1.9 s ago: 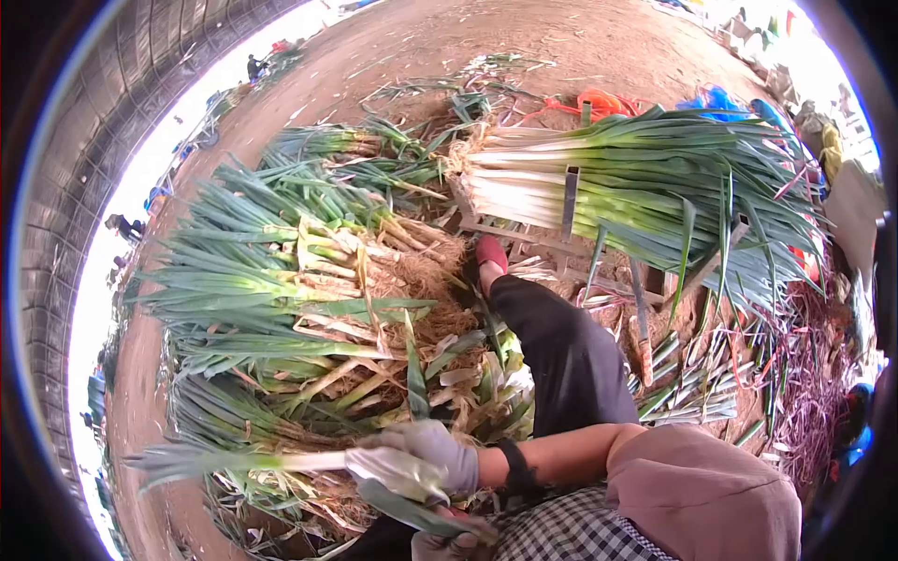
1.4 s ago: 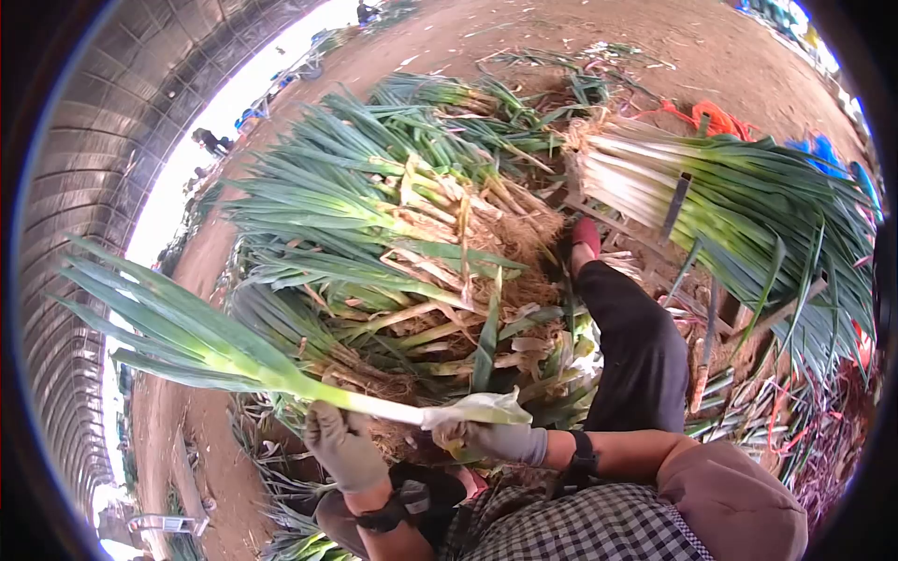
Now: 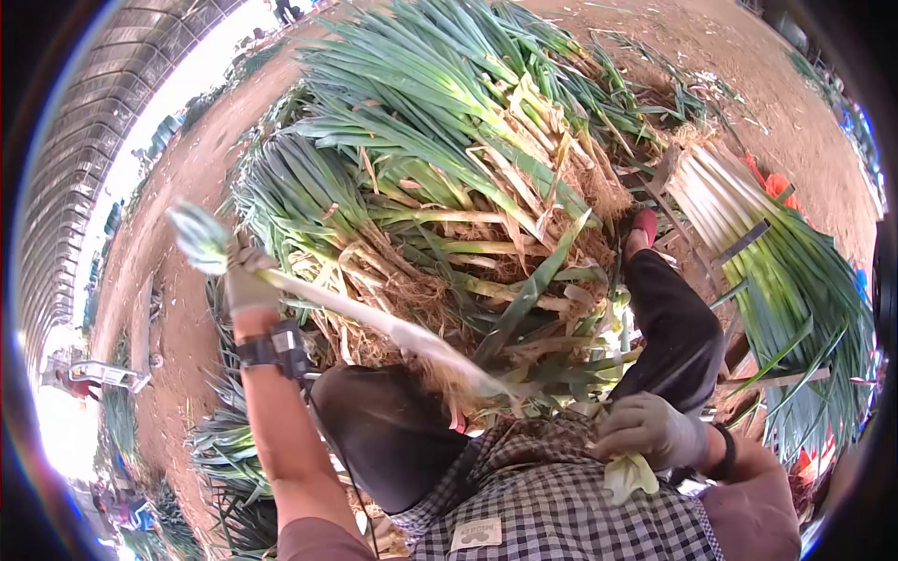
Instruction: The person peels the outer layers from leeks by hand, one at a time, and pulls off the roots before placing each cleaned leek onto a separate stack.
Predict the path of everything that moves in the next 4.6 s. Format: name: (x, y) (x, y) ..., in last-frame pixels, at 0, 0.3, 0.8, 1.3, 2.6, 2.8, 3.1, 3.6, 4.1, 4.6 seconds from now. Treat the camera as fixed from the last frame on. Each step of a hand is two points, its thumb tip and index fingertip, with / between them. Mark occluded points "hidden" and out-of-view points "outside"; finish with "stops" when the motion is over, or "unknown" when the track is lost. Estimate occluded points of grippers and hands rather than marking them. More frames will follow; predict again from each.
leek: (278, 279) (281, 282) (297, 302) (274, 347) (265, 353) (265, 356) (256, 397) (272, 421) hidden hidden
leek: hidden hidden hidden hidden hidden hidden hidden (328, 263) (336, 198) (451, 295)
left hand: (230, 239)/(241, 238) (218, 236)/(231, 237) (269, 254)/(283, 260) (225, 330)/(239, 339) (219, 325)/(227, 323) (220, 331)/(229, 327) (212, 384)/(223, 387) (247, 411)/(251, 409) (249, 282)/(270, 277) (402, 271)/(414, 264)
right hand: (610, 466)/(600, 451) (499, 395)/(488, 325) (436, 402)/(452, 394) (479, 391)/(474, 349) (371, 388)/(378, 383) (368, 399)/(376, 395) (409, 327)/(432, 320) (347, 275)/(363, 272) (398, 268)/(397, 273) (530, 377)/(527, 332)

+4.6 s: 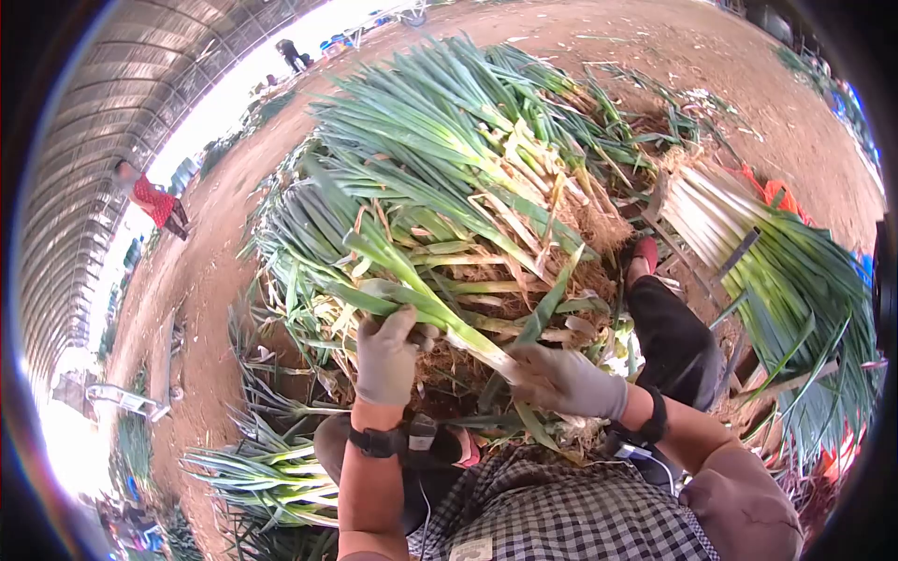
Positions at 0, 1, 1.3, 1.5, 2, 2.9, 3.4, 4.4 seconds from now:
leek: (449, 324) (404, 358) (309, 360) (287, 357) (305, 364) (379, 340) (270, 378) outside
left hand: (407, 305)/(418, 299) (360, 333)/(374, 326) (229, 348)/(243, 344) (215, 357)/(229, 353) (274, 367)/(284, 346) (346, 343)/(378, 329) (221, 390)/(231, 378) outside
right hand: (521, 393)/(517, 354) (506, 370)/(502, 371) (573, 434)/(580, 423) (584, 405)/(575, 372) (433, 402)/(431, 387) (466, 377)/(455, 372) (561, 373)/(545, 361) (503, 375)/(499, 367)

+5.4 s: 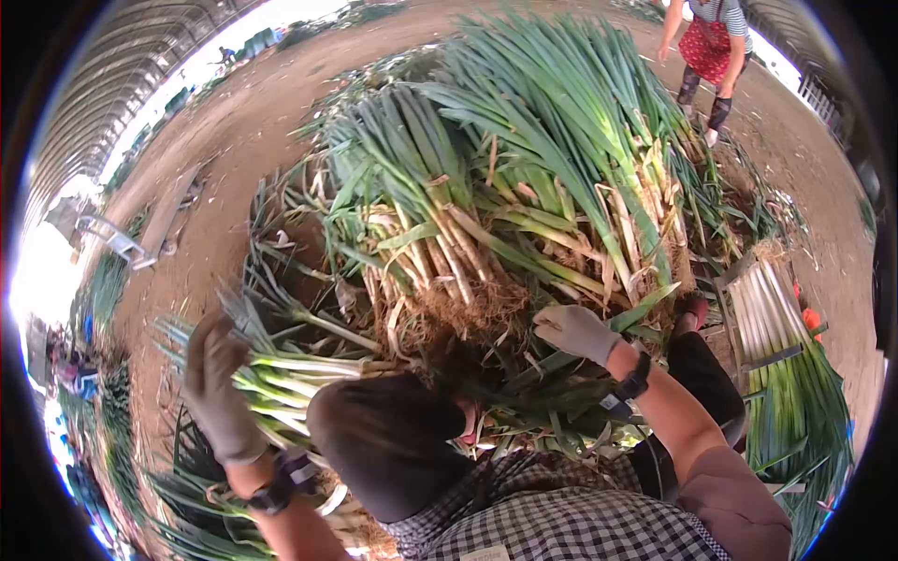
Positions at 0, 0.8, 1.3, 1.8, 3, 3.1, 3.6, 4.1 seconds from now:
leek: hidden (465, 165) (527, 228) (624, 234) (619, 180) (620, 188) (631, 192) (700, 177)
left hand: (211, 336)/(216, 314) (382, 215)/(392, 214) (526, 231)/(533, 221) (616, 383)/(626, 389) (621, 206)/(601, 184) (611, 209)/(591, 187) (658, 245)/(655, 254) (608, 428)/(608, 430)
right hand: (541, 330)/(542, 322) (496, 218)/(508, 223) (601, 383)/(603, 371) (672, 364)/(662, 344) (657, 367)/(674, 346) (655, 367)/(673, 352) (634, 386)/(640, 366) (709, 370)/(697, 357)

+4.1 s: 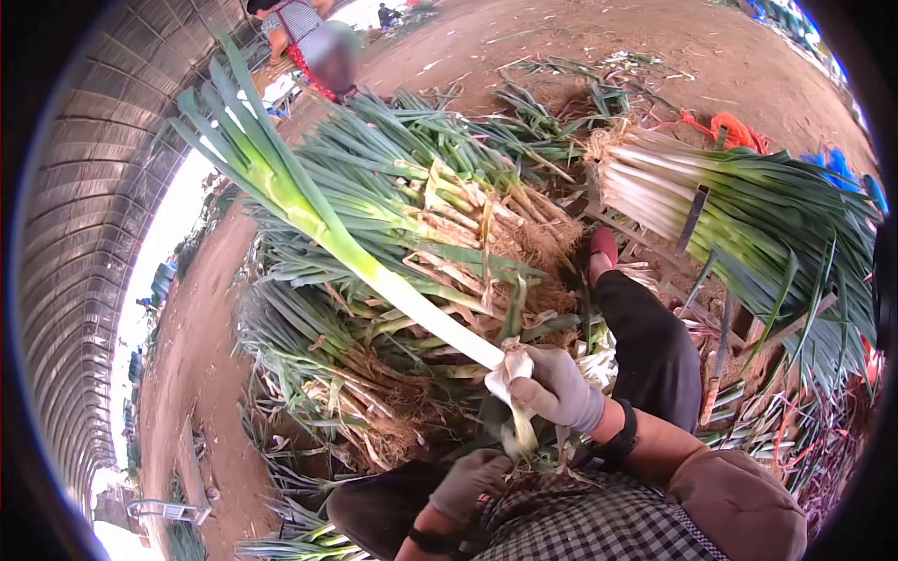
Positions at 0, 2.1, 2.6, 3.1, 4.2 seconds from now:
leek: (358, 259) (297, 436) (285, 527) (300, 560) outside
left hand: (498, 463)/(503, 463) (251, 436)/(255, 445) (232, 539)/(253, 543) outside outside
right hand: (513, 384)/(507, 372) (516, 447)/(502, 435) (370, 487)/(363, 470) (396, 499)/(392, 492) (404, 515)/(390, 506)

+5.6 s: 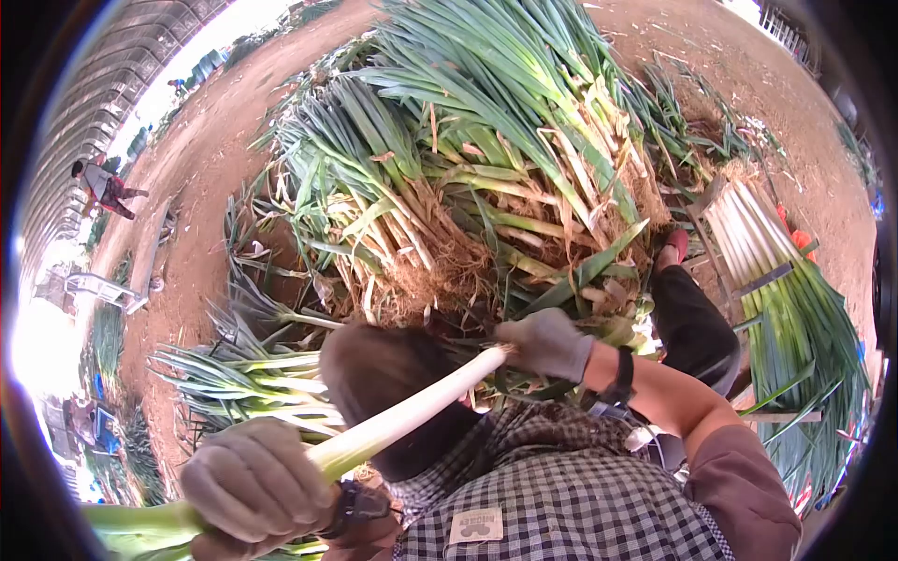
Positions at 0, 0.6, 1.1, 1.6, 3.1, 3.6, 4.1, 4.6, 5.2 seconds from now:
leek: (326, 460) (278, 279) (300, 284) (408, 264) hidden hidden hidden hidden hidden
leek: hidden (408, 188) (419, 156) (431, 214) (377, 186) (505, 193) (470, 251) (468, 257) (449, 254)
left hand: (198, 540)/(246, 530) (261, 265)/(294, 273) (301, 254)/(324, 266) (419, 230)/(427, 234) (446, 246)/(458, 252) (462, 262)/(485, 273) (489, 253)/(487, 250) (474, 260)/(476, 254) (440, 238)/(445, 226)
right hand: (519, 350)/(525, 343) (431, 218)/(446, 212) (454, 223)/(457, 219) (534, 326)/(534, 303) (534, 327)/(526, 290) (604, 302)/(587, 288) (520, 282)/(521, 268) (503, 287)/(512, 267) (563, 294)/(560, 268)

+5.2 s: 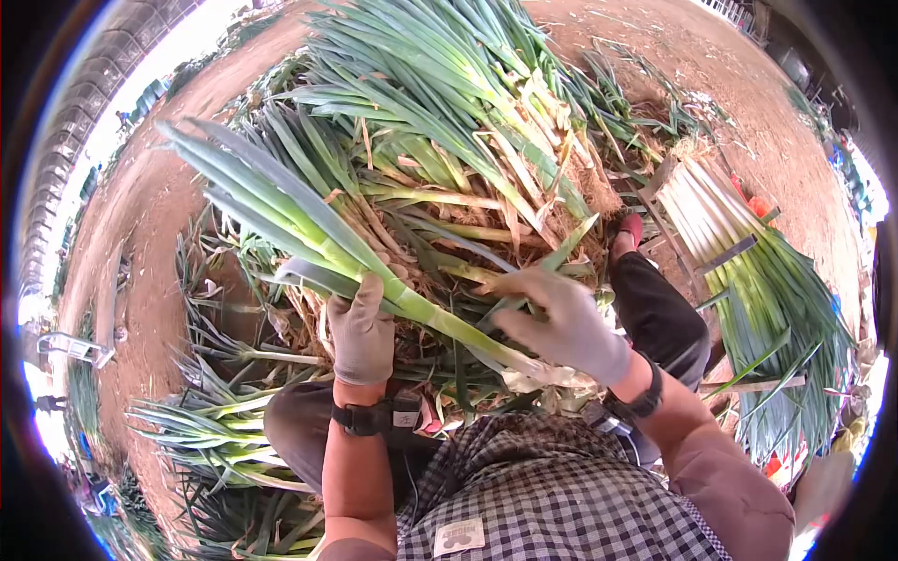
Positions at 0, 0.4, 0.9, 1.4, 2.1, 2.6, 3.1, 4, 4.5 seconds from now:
leek: (386, 289) (398, 316) (403, 333) (475, 347) (241, 354) (262, 397) (214, 374) (223, 294) (323, 268)
leek: hidden hidden hidden hidden hidden hidden hidden (373, 171) (383, 240)
left hand: (373, 274)/(378, 258) (382, 323)/(409, 288) (389, 350)/(418, 310) (489, 395)/(534, 367) (221, 338)/(234, 355) (203, 357)/(216, 358) (140, 363)/(151, 356) (234, 269)/(260, 271) (378, 245)/(365, 224)
right hand: (511, 315)/(506, 287) (470, 360)/(441, 355) (470, 379)/(459, 375) (474, 428)/(472, 417) (496, 461)/(488, 484) (543, 435)/(544, 460) (550, 338)/(552, 326) (382, 191)/(389, 202) (427, 302)/(422, 298)

